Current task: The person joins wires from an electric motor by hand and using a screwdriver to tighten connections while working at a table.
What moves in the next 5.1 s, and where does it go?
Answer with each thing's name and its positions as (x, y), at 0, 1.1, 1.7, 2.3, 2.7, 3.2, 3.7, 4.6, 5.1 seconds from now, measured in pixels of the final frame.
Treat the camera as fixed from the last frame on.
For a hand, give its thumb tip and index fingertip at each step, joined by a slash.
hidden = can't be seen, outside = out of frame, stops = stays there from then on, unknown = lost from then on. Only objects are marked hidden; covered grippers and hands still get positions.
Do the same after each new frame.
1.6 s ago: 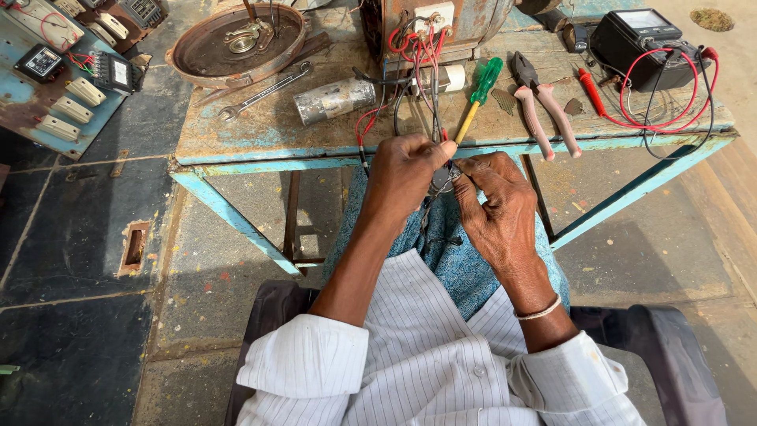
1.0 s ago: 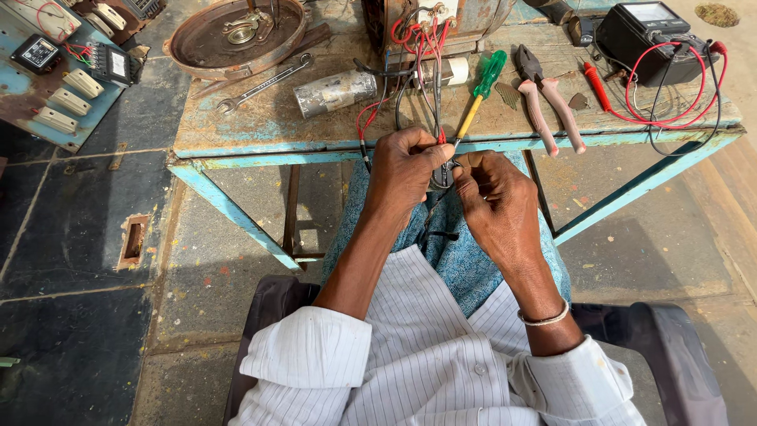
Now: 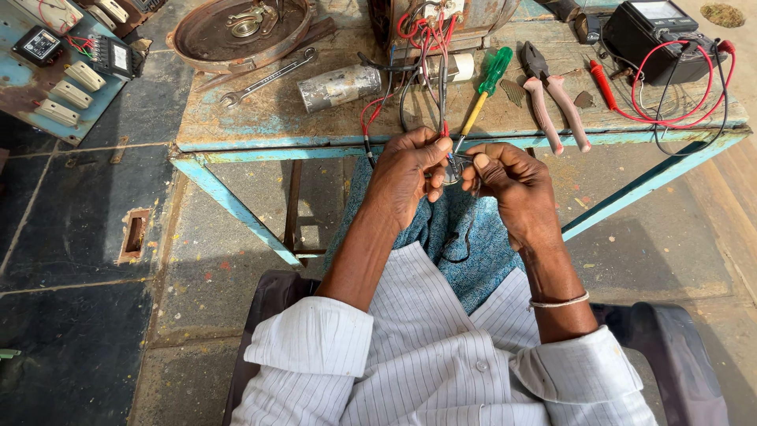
red and blue motor wire bundle: (445, 130) (459, 139) (450, 143) (449, 142) (452, 143) (454, 144) (453, 144) (447, 140) (439, 138)
strip of black electrical tape: (465, 232) (466, 225) (443, 221) (427, 226) (425, 227) (426, 230) (440, 241) (462, 243) (469, 240)
left hand: (445, 140)/(443, 151) (461, 174)/(462, 169) (444, 179)/(442, 180) (442, 189)/(440, 189) (441, 193)/(434, 194) (444, 203)/(444, 200) (467, 204)/(462, 205) (453, 151)/(446, 164) (442, 150)/(444, 159)
right hand: (474, 160)/(465, 160) (472, 164)/(467, 162) (455, 178)/(460, 165) (456, 176)/(463, 165) (459, 173)/(465, 166) (463, 172)/(470, 166) (473, 163)/(477, 174) (455, 178)/(452, 184) (469, 180)/(468, 188)

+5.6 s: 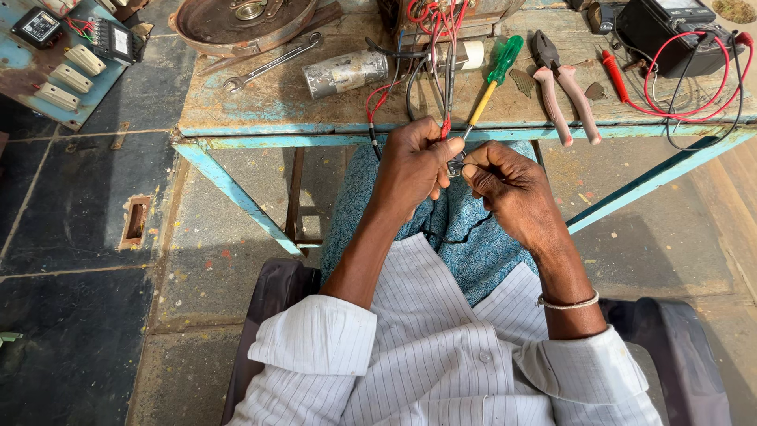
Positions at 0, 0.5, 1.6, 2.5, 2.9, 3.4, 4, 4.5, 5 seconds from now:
red and blue motor wire bundle: (446, 128) (443, 127) (454, 128) (453, 126) (454, 127) (456, 128) (459, 126) (465, 131) (456, 128)
strip of black electrical tape: (471, 225) (473, 224) (478, 211) (461, 173) (460, 171) (461, 170) (470, 208) (476, 236) (460, 174)
left hand: (462, 139)/(449, 153) (453, 144)/(444, 157) (454, 156)/(465, 152) (451, 165)/(446, 167) (452, 161)/(450, 170) (453, 170)/(447, 176) (497, 199)/(467, 182) (493, 209)/(483, 217) (460, 146)/(449, 159)
right hand: (465, 172)/(465, 179) (469, 159)/(474, 156) (486, 151)/(483, 155) (462, 180)/(471, 176) (472, 161)/(454, 167) (453, 176)/(465, 172) (487, 148)/(463, 165) (478, 170)/(463, 169) (461, 173)/(448, 170)

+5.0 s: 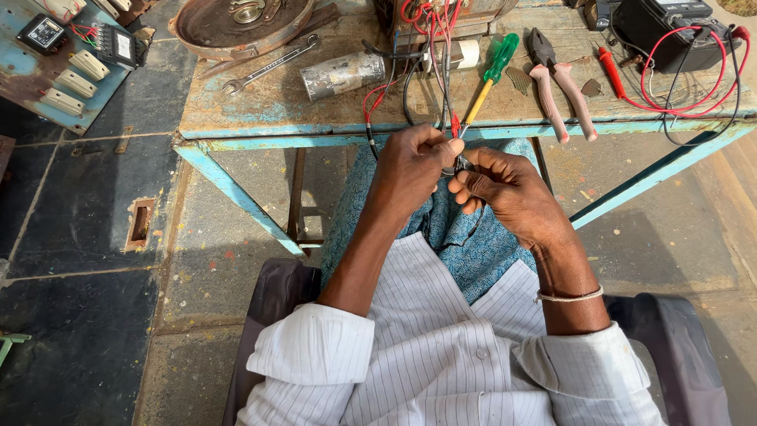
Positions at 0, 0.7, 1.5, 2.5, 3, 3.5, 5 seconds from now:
strip of black electrical tape: (459, 173) (472, 217) (474, 212) (468, 213) (450, 220) (448, 222) (452, 192)
left hand: (459, 145)/(448, 158) (448, 146)/(445, 156) (447, 140)/(448, 149) (459, 161)/(462, 146) (457, 169)/(451, 171) (469, 176)/(462, 179) (457, 148)/(449, 157)
right hand: (461, 171)/(447, 169) (468, 157)/(453, 172) (469, 165)/(454, 180) (471, 163)/(466, 168) (458, 175)/(463, 175) (468, 174)/(471, 170) (457, 187)/(455, 192)

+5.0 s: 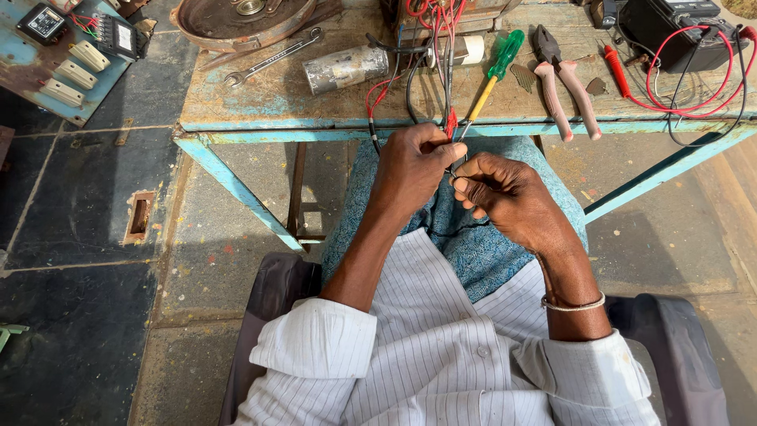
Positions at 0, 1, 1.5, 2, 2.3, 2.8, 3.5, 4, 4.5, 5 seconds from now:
red and blue motor wire bundle: (451, 124) (449, 120) (465, 120) (468, 125) (469, 125) (465, 125) (462, 130) (451, 126) (448, 120) (461, 123)
strip of black electrical tape: (454, 189) (484, 213) (481, 210) (457, 208) (469, 176) (471, 173) (462, 176) (455, 198) (473, 190) (464, 202)
left hand: (459, 145)/(451, 154) (453, 141)/(456, 146) (463, 158)/(473, 143) (459, 165)/(452, 136) (461, 169)/(464, 141) (475, 176)/(462, 152) (462, 193)/(457, 147) (458, 149)/(449, 161) (453, 146)/(448, 160) (455, 161)/(470, 154)
right hand: (459, 184)/(457, 189) (490, 151)/(485, 164) (477, 176)/(473, 167) (469, 156)/(465, 152) (473, 153)/(469, 158) (483, 150)/(480, 167) (465, 173)/(467, 178) (458, 172)/(459, 171) (481, 161)/(482, 156) (463, 175)/(458, 168)

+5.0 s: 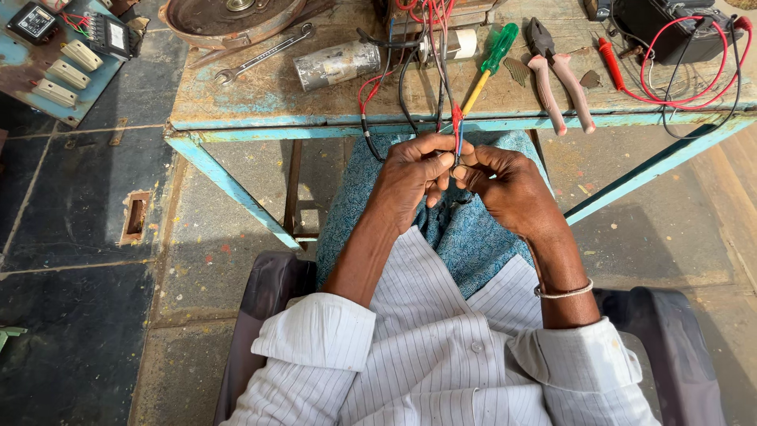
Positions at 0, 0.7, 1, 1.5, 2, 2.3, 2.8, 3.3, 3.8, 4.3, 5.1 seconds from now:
red and blue motor wire bundle: (457, 120) (459, 122) (460, 124) (466, 121) (467, 119) (476, 119) (462, 122) (455, 124) (454, 121) (461, 116) (461, 116)
strip of black electrical tape: (460, 199) (461, 201) (456, 202) (459, 159) (436, 224) (435, 219) (451, 205) (467, 225) (470, 233) (529, 147) (498, 200)
left hand: (451, 158)/(466, 151) (454, 160)/(468, 155) (458, 165)/(466, 166) (447, 172)/(443, 173) (456, 189)/(445, 190) (455, 188)/(445, 189) (464, 140)/(467, 139) (458, 133)/(464, 140) (467, 134)/(462, 137) (504, 181)/(506, 178) (498, 160)/(494, 159)
right hand: (459, 172)/(454, 165) (480, 183)/(466, 176) (461, 148)/(454, 147) (468, 144)/(474, 152) (473, 142)/(477, 147) (480, 140)/(484, 152) (473, 139)/(466, 154) (470, 173)/(458, 174) (478, 199)/(461, 200) (573, 95)/(551, 95) (491, 179)/(485, 145)

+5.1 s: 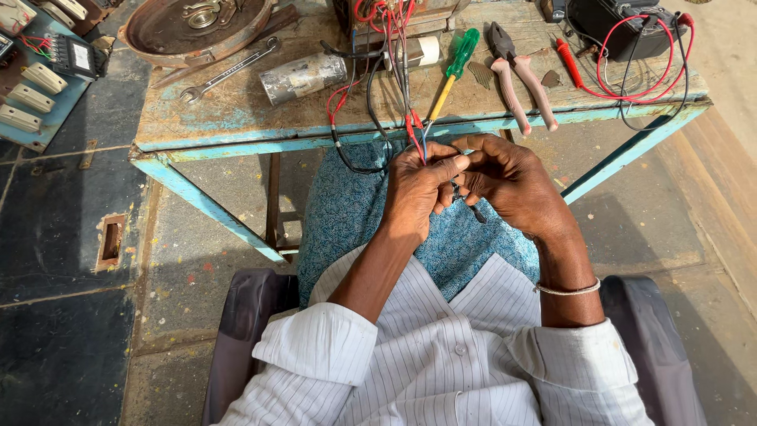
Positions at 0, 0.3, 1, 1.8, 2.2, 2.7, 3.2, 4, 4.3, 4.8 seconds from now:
red and blue motor wire bundle: (413, 124) (413, 124) (413, 124) (392, 125) (399, 124) (406, 128) (408, 128) (417, 127) stops
strip of black electrical tape: (466, 199) (483, 142) (588, 170) hidden hidden hidden hidden hidden hidden hidden
left hand: (464, 159)/(460, 159) (481, 150)/(479, 151) (575, 140)/(575, 121) (382, 119)/(382, 105) (376, 121)/(389, 107) (398, 111)/(403, 103) (411, 110)/(415, 120) (412, 119)/(422, 119) (416, 121)/(419, 127) (421, 135)/(422, 141)
right hand: (457, 178)/(450, 146) (487, 157)/(486, 152) (651, 129)/(649, 106) (403, 131)/(402, 118) (392, 135)/(387, 131) (411, 138)/(397, 138) (404, 141)/(402, 141) (435, 123)/(418, 137) (428, 143)/(417, 145) (420, 145)/(430, 145)

